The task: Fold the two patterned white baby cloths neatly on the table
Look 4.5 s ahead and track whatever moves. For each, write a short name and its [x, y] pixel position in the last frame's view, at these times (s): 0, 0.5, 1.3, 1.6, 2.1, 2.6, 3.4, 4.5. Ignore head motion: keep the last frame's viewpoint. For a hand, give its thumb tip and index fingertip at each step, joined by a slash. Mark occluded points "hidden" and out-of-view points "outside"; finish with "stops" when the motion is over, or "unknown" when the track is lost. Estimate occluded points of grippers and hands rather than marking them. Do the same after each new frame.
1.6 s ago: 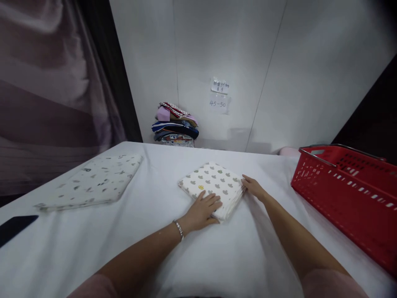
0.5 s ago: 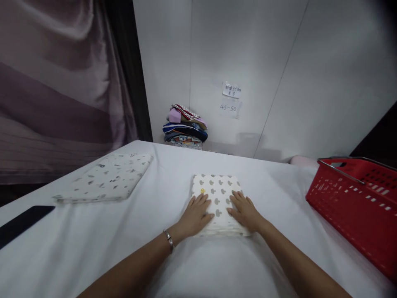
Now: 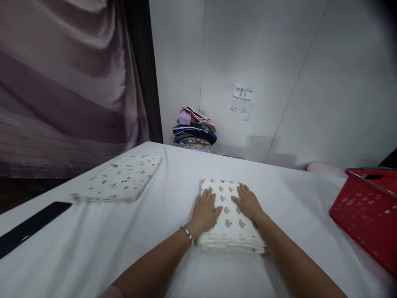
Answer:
white mushroom-print baby cloth: [228, 215] [228, 215] [230, 213] [227, 214] [235, 218] [233, 214] [218, 224] [218, 213]
left hand: [220, 207]/[217, 195] [220, 207]/[217, 195] [210, 202]/[204, 190] [210, 203]/[204, 197] [216, 204]/[215, 203] [202, 222]/[201, 196] [206, 183]/[201, 181] [206, 186]/[200, 172]
right hand: [234, 197]/[237, 187] [234, 197]/[237, 187] [258, 220]/[263, 208] [243, 240]/[242, 214] [234, 250]/[225, 229] [251, 240]/[255, 216] [249, 200]/[255, 191] [246, 206]/[253, 197]

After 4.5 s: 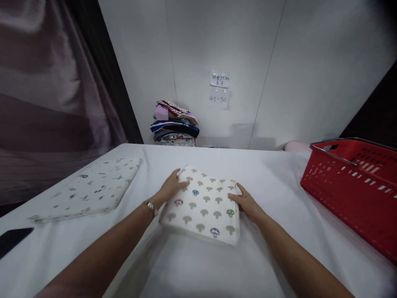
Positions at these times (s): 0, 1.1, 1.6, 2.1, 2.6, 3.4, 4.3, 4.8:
white mushroom-print baby cloth: [203, 204] [203, 185] [203, 183] [204, 184] [204, 184] [200, 187] [203, 192] [203, 186]
left hand: [189, 181]/[181, 168] [213, 206]/[211, 209] [211, 208]/[209, 212] [214, 212]/[212, 213] [215, 212]/[212, 215] [216, 206]/[214, 193] [171, 188]/[170, 177] [169, 183]/[175, 178]
right hand: [228, 193]/[235, 183] [234, 187]/[227, 185] [236, 188]/[228, 185] [237, 189]/[229, 187] [236, 189]/[230, 188] [215, 178]/[211, 173] [210, 182]/[210, 175] [195, 217]/[187, 199]

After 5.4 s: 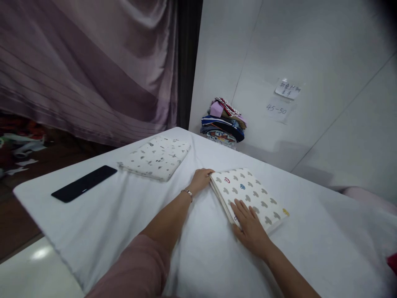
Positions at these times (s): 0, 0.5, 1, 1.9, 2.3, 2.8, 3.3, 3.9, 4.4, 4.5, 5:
white mushroom-print baby cloth: [248, 198] [247, 198] [247, 199] [244, 202] [246, 202] [248, 205] [251, 221] [249, 218] [251, 219] stops
left hand: [211, 177]/[216, 175] [211, 179]/[215, 176] [210, 178]/[214, 174] [226, 188]/[229, 182] [226, 185]/[229, 179] [219, 174]/[217, 170] [223, 182]/[222, 184] [227, 215]/[229, 207] [224, 218]/[223, 215] [224, 219]/[224, 214] [226, 219]/[223, 208]
right hand: [238, 225]/[231, 204] [235, 224]/[229, 202] [236, 229]/[226, 206] [247, 194]/[249, 182] [254, 192]/[257, 184] [265, 202]/[273, 200] [284, 239]/[292, 225] [251, 224]/[249, 208] [223, 200]/[222, 187] [223, 201]/[223, 188] [256, 191]/[257, 184]

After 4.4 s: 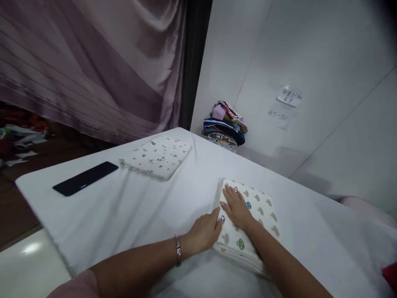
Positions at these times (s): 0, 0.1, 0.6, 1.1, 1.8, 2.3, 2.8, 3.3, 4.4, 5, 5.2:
white mushroom-print baby cloth: [248, 222] [248, 222] [249, 224] [249, 222] [250, 213] [253, 211] [253, 213] [253, 214] [256, 212] [256, 215] [256, 215]
left hand: [222, 219]/[221, 216] [222, 220]/[221, 215] [224, 221]/[221, 209] [220, 217]/[222, 197] [251, 227]/[250, 214] [254, 257]/[263, 244] [254, 257]/[255, 252] [257, 268]/[259, 259] [221, 204]/[227, 202] [220, 205]/[226, 205] [220, 207]/[227, 204]
right hand: [222, 202]/[221, 189] [222, 202]/[222, 190] [254, 194]/[256, 187] [258, 197]/[261, 196] [276, 207]/[275, 209] [293, 227]/[285, 210] [290, 226]/[283, 213] [291, 230]/[287, 214] [242, 235]/[238, 233] [238, 240]/[236, 237] [240, 240]/[237, 237]

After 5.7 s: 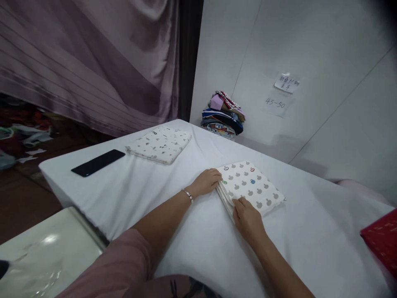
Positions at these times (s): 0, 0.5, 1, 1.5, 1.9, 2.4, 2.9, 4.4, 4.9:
left hand: [218, 182]/[224, 181] [216, 185]/[223, 182] [218, 184]/[222, 183] [214, 182]/[221, 179] [214, 185]/[219, 183] [217, 175]/[214, 176] [214, 175]/[213, 177] [236, 196]/[239, 187] [235, 196]/[240, 187]
right hand: [237, 208]/[232, 205] [235, 209]/[232, 207] [237, 209]/[233, 210] [237, 213]/[230, 210] [246, 219]/[240, 219] [245, 220]/[238, 221] [243, 221]/[234, 219] [260, 189]/[265, 182] [250, 177]/[255, 169]

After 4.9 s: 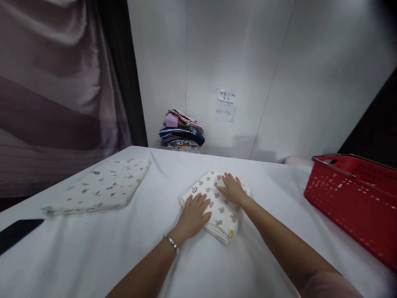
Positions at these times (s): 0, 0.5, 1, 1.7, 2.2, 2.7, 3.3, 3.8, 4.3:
white mushroom-print baby cloth: [215, 204] [216, 207] [217, 208] [217, 206] [218, 206] [218, 206] [218, 207] [225, 202] [223, 203]
left hand: [209, 213]/[212, 201] [210, 214]/[211, 201] [210, 214]/[211, 201] [210, 212]/[210, 200] [202, 206]/[198, 194] [193, 199]/[185, 189] [187, 192]/[184, 190] [196, 198]/[191, 205] [194, 203]/[191, 209]
right hand: [218, 186]/[221, 177] [198, 184]/[203, 177] [206, 179]/[210, 172] [205, 182]/[207, 173] [215, 180]/[216, 173] [232, 184]/[236, 185] [235, 199]/[234, 190] [206, 247]/[204, 228] [206, 242]/[201, 235]

